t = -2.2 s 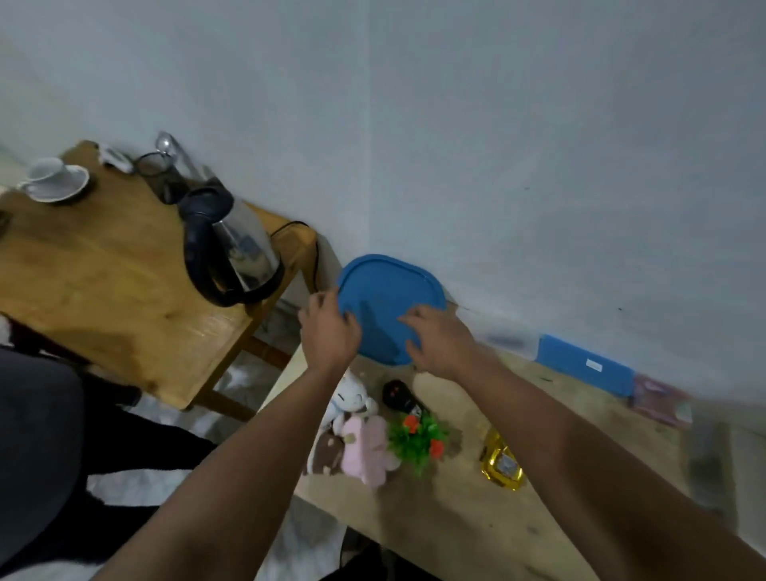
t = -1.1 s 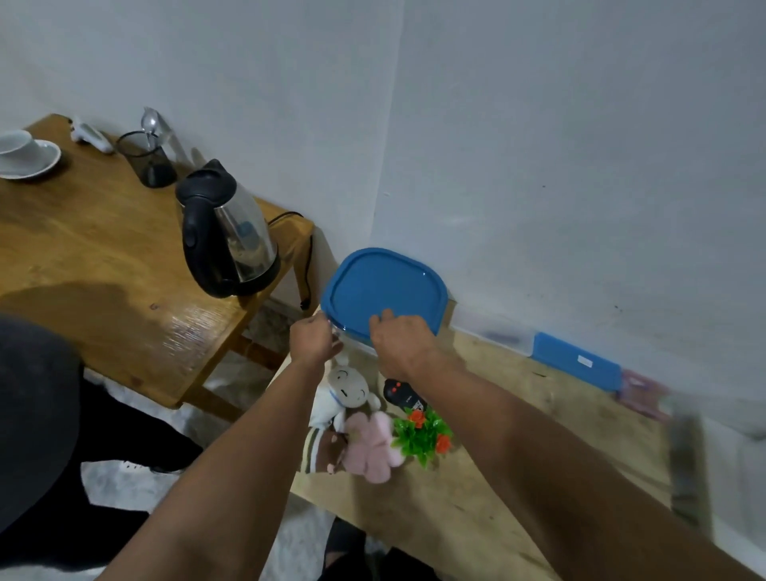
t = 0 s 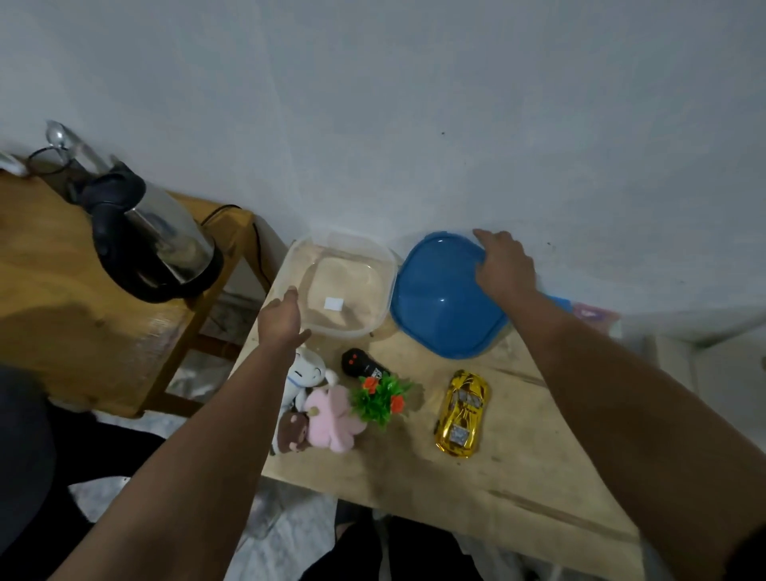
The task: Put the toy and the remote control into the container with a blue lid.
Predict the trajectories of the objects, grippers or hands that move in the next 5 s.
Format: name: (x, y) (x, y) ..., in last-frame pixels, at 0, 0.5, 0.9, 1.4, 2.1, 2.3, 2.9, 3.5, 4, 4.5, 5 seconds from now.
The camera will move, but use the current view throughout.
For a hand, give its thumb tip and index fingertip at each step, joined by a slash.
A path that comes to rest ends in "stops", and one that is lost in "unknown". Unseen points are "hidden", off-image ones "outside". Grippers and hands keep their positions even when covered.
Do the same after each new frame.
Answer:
blue plastic lid: (450, 295) (439, 320) stops
white plush dog: (303, 373) (303, 373) (303, 373) (303, 373) (305, 381) (308, 372) (305, 254) (306, 275) stops
pink plush flower: (334, 417) (334, 417) (315, 434) (320, 426) (327, 347) (347, 314) (356, 276) stops
brown striped plush toy: (290, 432) (290, 432) (283, 437) (290, 432) (272, 438) (264, 427) (318, 305) stops
small artificial plant in white pot: (381, 399) (381, 399) (381, 399) (381, 399) (381, 399) (381, 399) (381, 399) (388, 392) (360, 406) (345, 300) (344, 318)
left hand: (292, 289)/(290, 303) (272, 313)/(268, 305) (291, 457)/(290, 365) (307, 442)/(304, 371) (297, 432)/(302, 378) (290, 415)/(299, 368) (335, 276)/(306, 254) (306, 303)/(293, 281) (292, 302)/(283, 284) (286, 306)/(274, 277) (287, 310)/(276, 280)
right hand: (484, 265)/(478, 233) (391, 310)/(381, 303) (326, 447)/(313, 402) (327, 433)/(311, 395) (303, 370)/(309, 334) (325, 327)/(332, 304) (339, 277)/(369, 250) (378, 392)/(412, 348) (372, 425)/(367, 397) (349, 320)/(347, 287) (344, 332)/(339, 309)

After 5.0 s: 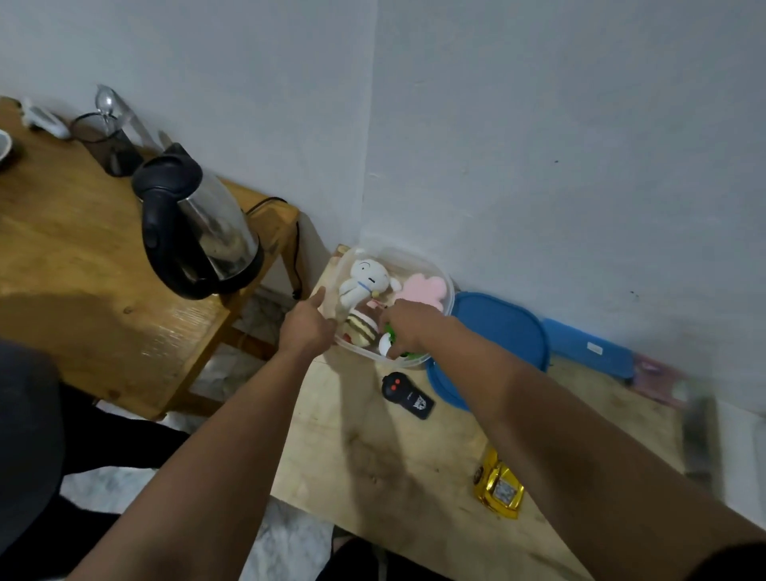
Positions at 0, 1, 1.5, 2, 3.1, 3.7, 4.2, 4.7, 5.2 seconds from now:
blue plastic lid: (491, 347) (491, 347) (491, 347) (491, 347) (491, 347) (491, 347) (491, 347) (494, 346) (478, 303)
white plush dog: (365, 281) (365, 281) (372, 285) (381, 291) (387, 290) (369, 293) stops
black remote control: (407, 394) (415, 390) (421, 286) hidden hidden (427, 294) (428, 309) stops
left hand: (329, 322)/(320, 287) (347, 304)/(334, 297) (360, 281)/(364, 276) (364, 259)/(369, 262) (374, 296)/(372, 278) (358, 279)/(358, 266) (323, 302)/(320, 290) stops
right hand: (390, 357)/(386, 329) (411, 415)/(419, 376) (413, 305)/(434, 289) (433, 297)/(434, 280) (420, 317)/(428, 301) (425, 297)/(436, 284) (512, 356)/(561, 357) (547, 350)/(546, 357) (478, 265)/(478, 258)

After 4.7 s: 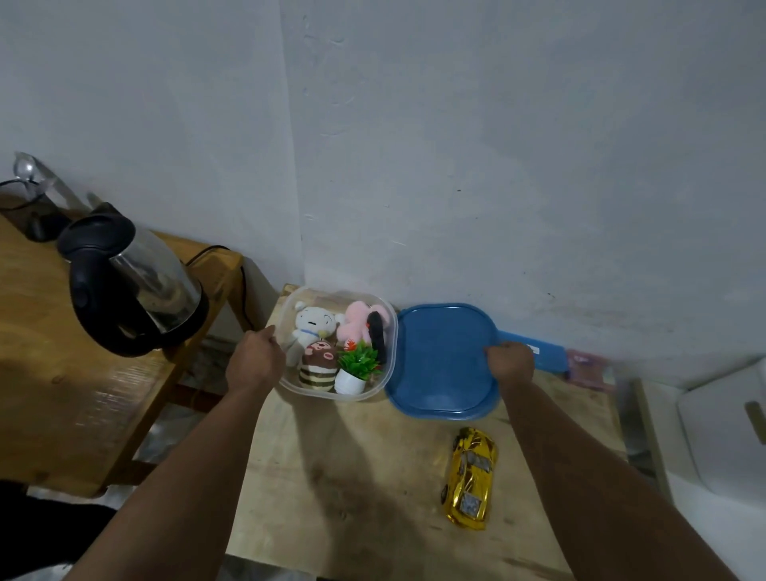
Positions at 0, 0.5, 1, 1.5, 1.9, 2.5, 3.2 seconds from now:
blue plastic lid: (443, 361) (418, 321) (340, 333) (337, 340) stops
left hand: (269, 339)/(268, 326) (268, 342)/(270, 328) (268, 331)/(280, 335) (283, 346)/(270, 325) (285, 344)/(271, 321) (284, 344)/(274, 314) (285, 345)/(279, 312)
right hand: (489, 357)/(489, 363) (411, 286)/(410, 280) (311, 388)/(293, 370) (368, 352)/(378, 322) (364, 358)/(381, 325) (366, 355)/(394, 324) (381, 359)/(400, 329)

